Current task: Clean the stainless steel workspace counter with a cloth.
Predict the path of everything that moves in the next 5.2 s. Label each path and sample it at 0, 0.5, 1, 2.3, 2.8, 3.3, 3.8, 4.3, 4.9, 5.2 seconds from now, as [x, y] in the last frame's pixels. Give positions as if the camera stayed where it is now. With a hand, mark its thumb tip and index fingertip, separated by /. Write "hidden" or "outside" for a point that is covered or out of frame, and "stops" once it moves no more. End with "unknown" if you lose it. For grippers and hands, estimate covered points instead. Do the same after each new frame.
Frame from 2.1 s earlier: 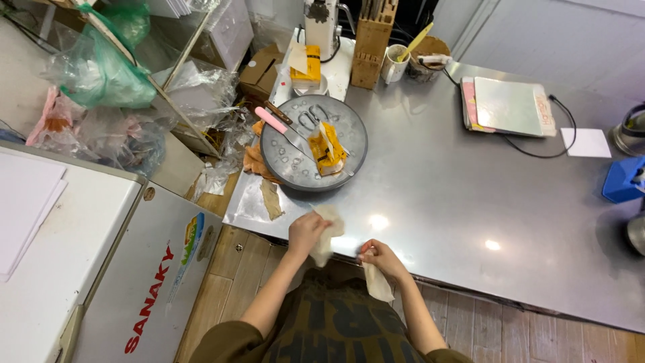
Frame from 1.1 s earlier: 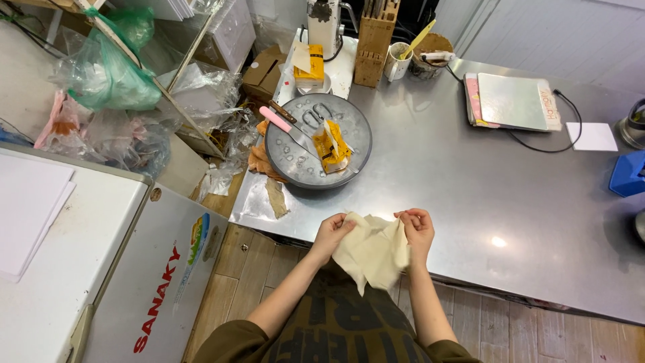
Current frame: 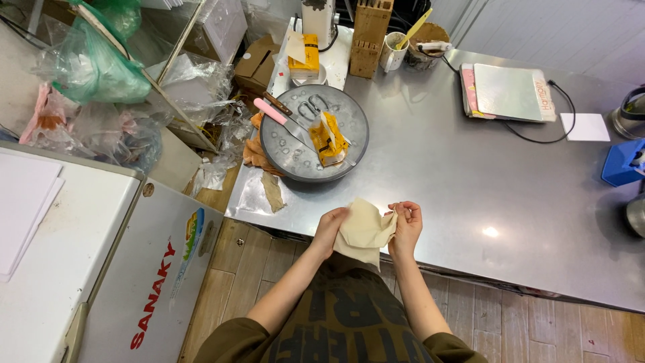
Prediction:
beige paper towels (wiping cloth): [365, 231] [342, 211] [345, 207] [371, 224] [374, 216] [354, 230] [368, 219] [353, 229] [370, 222] [370, 227]
left hand: [345, 208]/[355, 213] [341, 201]/[347, 205] [343, 197]/[351, 204] [270, 164]/[266, 161] [298, 205]/[289, 195] [337, 209]/[331, 198] [353, 207]/[347, 172] [348, 237]/[332, 181] [254, 213]/[322, 177] [347, 252]/[357, 196]
right hand: [401, 204]/[403, 205] [344, 237]/[352, 204] [362, 213]/[359, 196] [388, 218]/[384, 213] [397, 211]/[388, 208] [385, 217]/[367, 213] [374, 219]/[356, 214] [375, 225]/[361, 215] [386, 220]/[370, 211] [391, 220]/[373, 209]

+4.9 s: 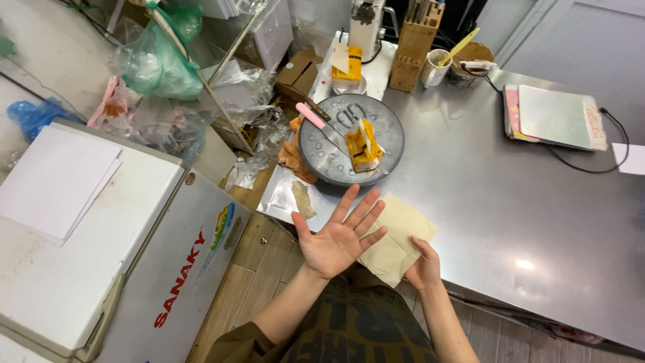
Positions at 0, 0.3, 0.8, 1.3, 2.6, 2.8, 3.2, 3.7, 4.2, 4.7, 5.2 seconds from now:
beige paper towels (wiping cloth): [397, 238] [398, 242] [401, 239] [385, 233] [628, 288] [596, 222] [514, 165] [478, 143] [458, 130] [438, 117] [396, 170]
left hand: [289, 213]/[357, 186] [375, 262]/[390, 209] [394, 267]/[409, 227] [378, 235]/[384, 221] [387, 233]/[391, 236] [398, 237]/[400, 239] [400, 236]/[399, 239] [384, 244]/[383, 243] [367, 245]/[365, 244] [375, 258]/[371, 252] [379, 262]/[374, 259]
right hand: [414, 237]/[397, 226] [419, 238]/[401, 225] [433, 232]/[402, 219] [395, 245]/[413, 213] [594, 264]/[623, 263] [561, 206]/[587, 201] [482, 160]/[499, 145] [458, 158]/[467, 139] [384, 164]/[382, 146] [428, 132]/[425, 120] [399, 182]/[388, 177]

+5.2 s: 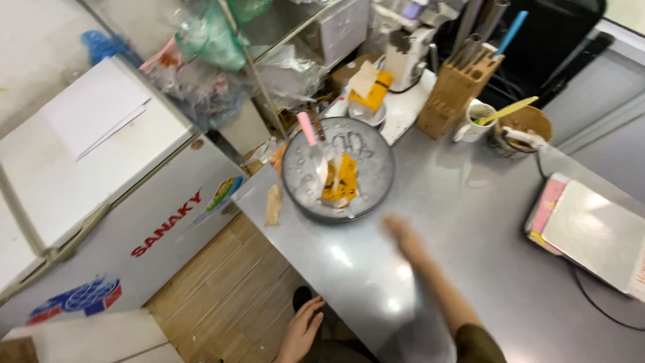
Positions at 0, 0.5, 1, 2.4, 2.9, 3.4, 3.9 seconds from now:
beige paper towels (wiping cloth): [391, 223] [279, 256] outside outside outside outside outside
crumpled brownish used tissue: [273, 205] [273, 205] [264, 196] [286, 220] stops
left hand: [320, 312]/[322, 304] [283, 318]/[288, 307] [268, 218]/[271, 204] [322, 278]/[328, 261] outside/[419, 350] outside/[426, 359] [414, 350]/[420, 307]
right hand: [389, 237]/[380, 226] [288, 273]/[274, 261] outside outside outside outside outside

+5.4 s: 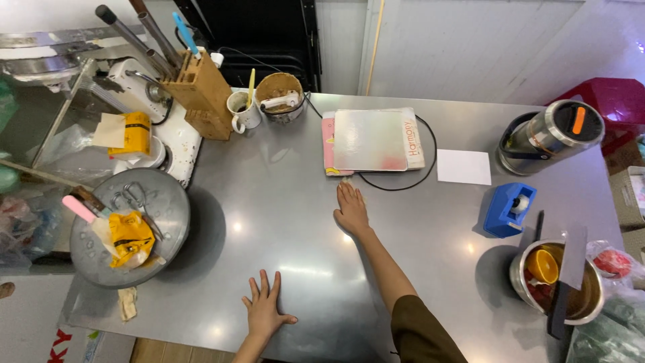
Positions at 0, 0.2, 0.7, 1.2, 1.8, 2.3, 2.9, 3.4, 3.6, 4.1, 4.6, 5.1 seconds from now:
beige paper towels (wiping cloth): [346, 186] [312, 187] [430, 220] [306, 198] [298, 220] [476, 312] [189, 266] [448, 301] [480, 337] [238, 277] [205, 337] [383, 354]
left hand: [297, 326]/[276, 273] [294, 327]/[273, 274] [288, 330]/[267, 277] [266, 316]/[249, 280] [226, 318]/[224, 295] [270, 362]/[274, 337] outside/[198, 344] outside/[282, 349] outside outside outside outside
right hand: [337, 211]/[339, 185] [307, 212]/[305, 188] [431, 234]/[423, 218] [302, 207]/[302, 196] [301, 231]/[291, 222] [451, 311]/[467, 297] [209, 277]/[185, 275] [444, 332]/[437, 303] [459, 351]/[466, 327] [245, 303]/[234, 279] [221, 329]/[207, 339] [394, 352]/[392, 355]

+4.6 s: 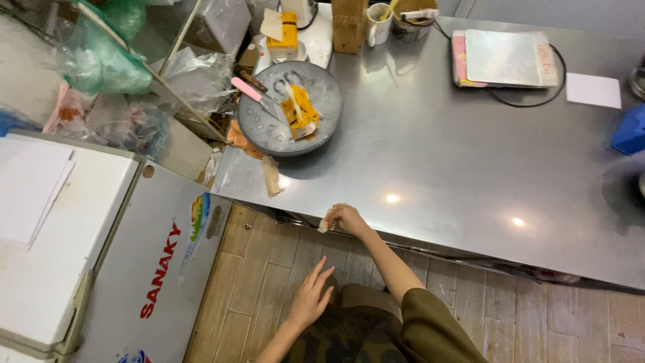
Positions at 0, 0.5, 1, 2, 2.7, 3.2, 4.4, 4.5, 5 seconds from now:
beige paper towels (wiping cloth): [326, 223] [492, 248] outside [415, 220] [298, 198] [283, 171] [428, 239] [511, 265] [343, 259]
left hand: [331, 289]/[331, 268] [419, 269]/[428, 250] [532, 280]/[548, 270] [336, 274]/[342, 259] [263, 288]/[262, 272] [254, 282]/[251, 267] [287, 237]/[291, 225] [292, 242]/[298, 230] [356, 257]/[363, 253]
right hand: [338, 218]/[328, 224] [502, 247]/[502, 248] outside [393, 232]/[405, 211] [288, 218]/[294, 197] [281, 185]/[283, 169] [430, 245]/[426, 239] [500, 274]/[497, 263] [353, 263]/[345, 258]

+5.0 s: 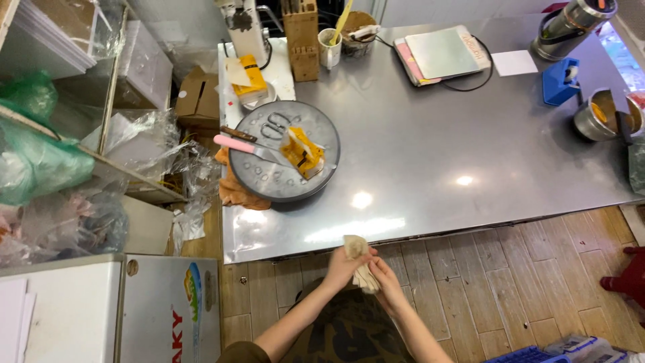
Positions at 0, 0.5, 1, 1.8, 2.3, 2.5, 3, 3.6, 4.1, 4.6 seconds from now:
beige paper towels (wiping cloth): [361, 264] [394, 200] [440, 126] [425, 90] [470, 134] [512, 157] [537, 204] [500, 180] [528, 117] [493, 94]
left hand: [373, 258]/[375, 252] [391, 216]/[384, 189] [360, 177]/[340, 161] [305, 225]/[281, 216] [368, 201]/[354, 183] [372, 203]/[360, 184] [386, 202]/[380, 181] [411, 196]/[405, 176] [471, 173]/[465, 154] [466, 171]/[458, 152]
right hand: [371, 264]/[361, 263] [399, 186]/[390, 183] [425, 136]/[432, 120] [414, 97]/[408, 105] [469, 144]/[461, 146] [493, 158]/[486, 151] [532, 207]/[520, 202] [506, 182]/[495, 183] [535, 125]/[531, 117] [497, 103]/[494, 90]

